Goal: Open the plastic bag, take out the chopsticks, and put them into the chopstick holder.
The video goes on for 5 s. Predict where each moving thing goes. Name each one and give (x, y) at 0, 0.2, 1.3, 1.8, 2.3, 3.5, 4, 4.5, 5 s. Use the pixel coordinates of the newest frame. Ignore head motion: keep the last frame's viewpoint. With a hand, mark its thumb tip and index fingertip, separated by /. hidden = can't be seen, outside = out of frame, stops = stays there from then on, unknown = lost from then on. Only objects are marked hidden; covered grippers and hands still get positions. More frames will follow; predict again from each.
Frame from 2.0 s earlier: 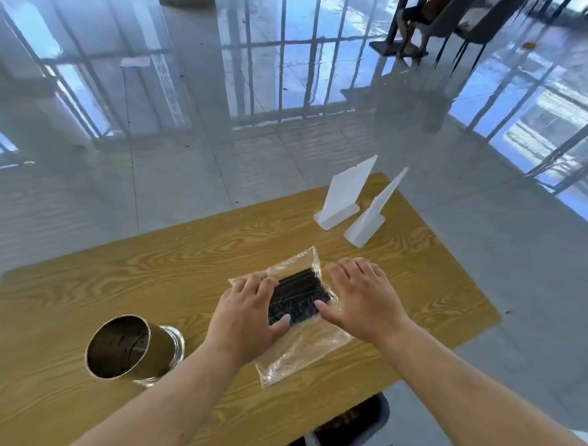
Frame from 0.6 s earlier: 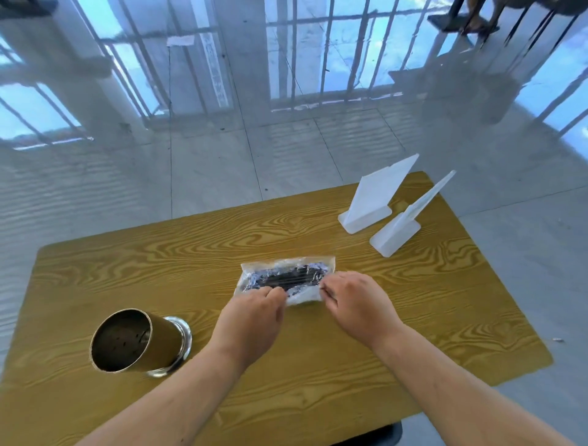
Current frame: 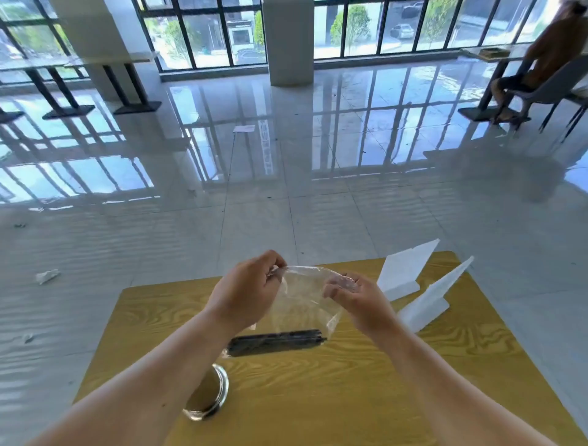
clear plastic bag: (294, 308) (284, 291) (163, 322) (131, 322) (148, 301) (148, 237) (156, 226) (144, 226) (152, 222)
large bundle of black chopsticks: (276, 343) (289, 326) (197, 376) (170, 386) (182, 336) (212, 253) (218, 231) (194, 225) (175, 265)
left hand: (280, 268)/(282, 269) (253, 271)/(249, 249) (129, 241)/(121, 255) (102, 277)/(86, 239) (138, 258)/(132, 255) (60, 218)/(40, 219) (57, 216)/(41, 220) (79, 239)/(63, 239) (38, 238)/(47, 245)
right hand: (325, 289)/(327, 294) (299, 265)/(302, 275) (165, 276)/(192, 277) (144, 268)/(154, 283) (207, 239)/(222, 253) (256, 209)/(243, 214) (266, 175)/(252, 183) (242, 154)/(227, 162) (269, 152)/(256, 166)

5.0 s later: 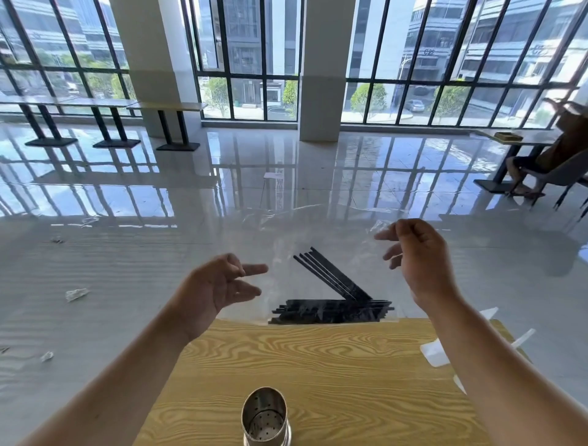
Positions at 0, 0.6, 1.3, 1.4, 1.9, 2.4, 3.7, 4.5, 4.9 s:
clear plastic bag: (312, 269) (323, 269) (322, 282) (326, 292) (335, 333) (341, 351) (271, 335) (269, 336) (273, 326)
large bundle of black chopsticks: (333, 307) (339, 305) (343, 319) (348, 330) (357, 376) (367, 394) (291, 395) (278, 404) (276, 403)
left hand: (235, 272)/(239, 278) (284, 260)/(307, 267) (223, 211)/(297, 252) (261, 249)/(288, 257) (278, 325)/(277, 298) (282, 353)/(280, 328) (230, 381)/(223, 377) (230, 376)/(232, 379) (235, 371)/(241, 375)
right hand: (401, 223)/(391, 233) (400, 218)/(390, 227) (413, 232)/(402, 241) (411, 243)/(401, 252) (414, 284)/(403, 294) (409, 296)/(401, 306) (280, 269)/(279, 279) (265, 264)/(269, 275) (270, 251)/(274, 263)

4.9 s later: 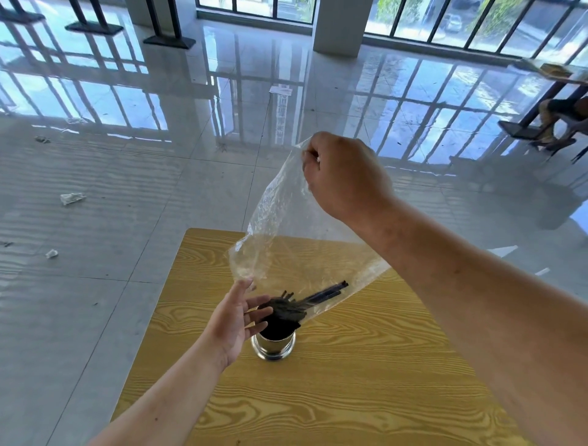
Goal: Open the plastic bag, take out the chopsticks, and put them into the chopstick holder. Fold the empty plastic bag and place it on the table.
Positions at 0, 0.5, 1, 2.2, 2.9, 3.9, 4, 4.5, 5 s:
clear plastic bag: (299, 237) (288, 250) (326, 249) (431, 250) (415, 219) (430, 202) (435, 204) (439, 233) (481, 240)
large bundle of black chopsticks: (289, 311) (278, 317) stops
left hand: (253, 278)/(256, 283) (237, 292)/(245, 291) (259, 290)/(258, 291) (335, 246)/(332, 242) (382, 179)/(396, 179) (377, 181)/(354, 168) (375, 191)/(364, 185) (373, 191)/(379, 199) (382, 216)/(401, 213)
right hand: (309, 147)/(311, 164) (289, 163)/(296, 181) (352, 158)/(349, 172) (526, 224)/(511, 232) (430, 267)/(448, 251) (455, 192)/(478, 193) (465, 186)/(479, 190) (476, 227)/(471, 223) (515, 256)/(526, 251)

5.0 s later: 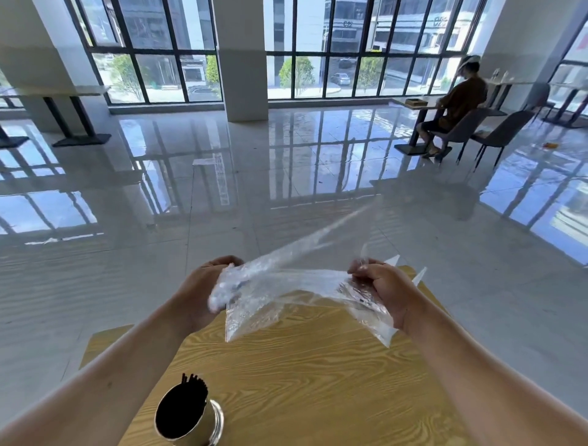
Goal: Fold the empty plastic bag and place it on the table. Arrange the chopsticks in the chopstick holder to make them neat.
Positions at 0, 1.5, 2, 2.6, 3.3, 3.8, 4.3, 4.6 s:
clear plastic bag: (301, 280) (321, 337) (311, 342) (308, 338) (291, 347) (237, 365) stops
left hand: (238, 278)/(248, 271) (293, 346)/(272, 321) (310, 359)/(298, 339) (309, 358)/(297, 339) (284, 359)/(275, 352) (181, 377)/(171, 360) (176, 401)/(176, 400) (170, 396)/(164, 407)
right hand: (355, 278)/(350, 275) (335, 339)/(349, 313) (315, 361)/(315, 339) (315, 360)/(313, 340) (301, 354)/(299, 332) (207, 396)/(211, 379) (190, 394)/(190, 387) (193, 395)/(191, 385)

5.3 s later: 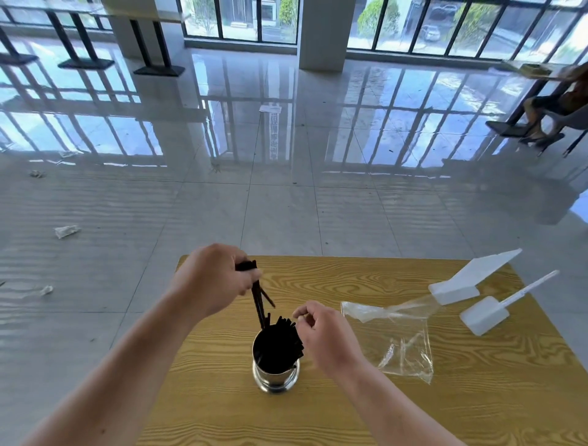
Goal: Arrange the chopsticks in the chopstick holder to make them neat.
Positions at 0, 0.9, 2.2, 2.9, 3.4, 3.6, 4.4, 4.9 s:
small bunch of black chopsticks: (256, 292) (292, 307) hidden hidden hidden hidden hidden hidden
small bunch of black chopsticks: hidden hidden hidden (259, 305) (268, 264) (287, 277) hidden hidden
left hand: (257, 273)/(249, 282) (261, 322)/(260, 327) (276, 325)/(275, 330) (257, 285)/(255, 289) (227, 258)/(229, 260) (246, 286)/(250, 285) (292, 380)/(285, 355) (286, 353)/(288, 350)
right hand: (301, 319)/(293, 320) (291, 286)/(283, 308) (296, 333)/(291, 328) (303, 321)/(298, 320) (284, 306)/(280, 304) (292, 264)/(281, 274) (297, 326)/(298, 329) (301, 337)/(298, 341)

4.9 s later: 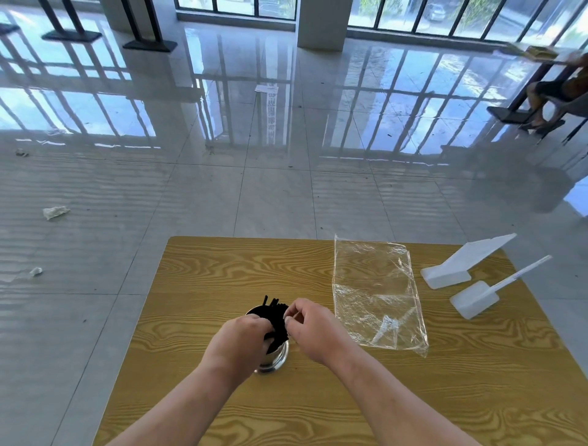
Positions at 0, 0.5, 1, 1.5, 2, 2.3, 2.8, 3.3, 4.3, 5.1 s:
small bunch of black chopsticks: hidden (251, 299) (268, 269) (284, 306) hidden hidden hidden hidden hidden hidden
small bunch of black chopsticks: hidden hidden hidden hidden hidden hidden (254, 297) (245, 249) hidden hidden
left hand: (273, 334)/(275, 331) (260, 301)/(259, 301) (231, 262)/(231, 262) (243, 312)/(238, 304) (278, 318)/(273, 292) (269, 310)/(271, 311) (258, 283)/(256, 283) (226, 236)/(225, 232) (270, 341)/(261, 327) (271, 319)/(274, 317)
right hand: (289, 318)/(286, 322) (295, 310)/(290, 316) (278, 301)/(276, 299) (273, 293)/(278, 313) (282, 309)/(277, 304) (287, 310)/(280, 305) (295, 301)/(288, 300) (304, 295)/(293, 298) (282, 298)/(291, 294) (291, 315)/(286, 321)

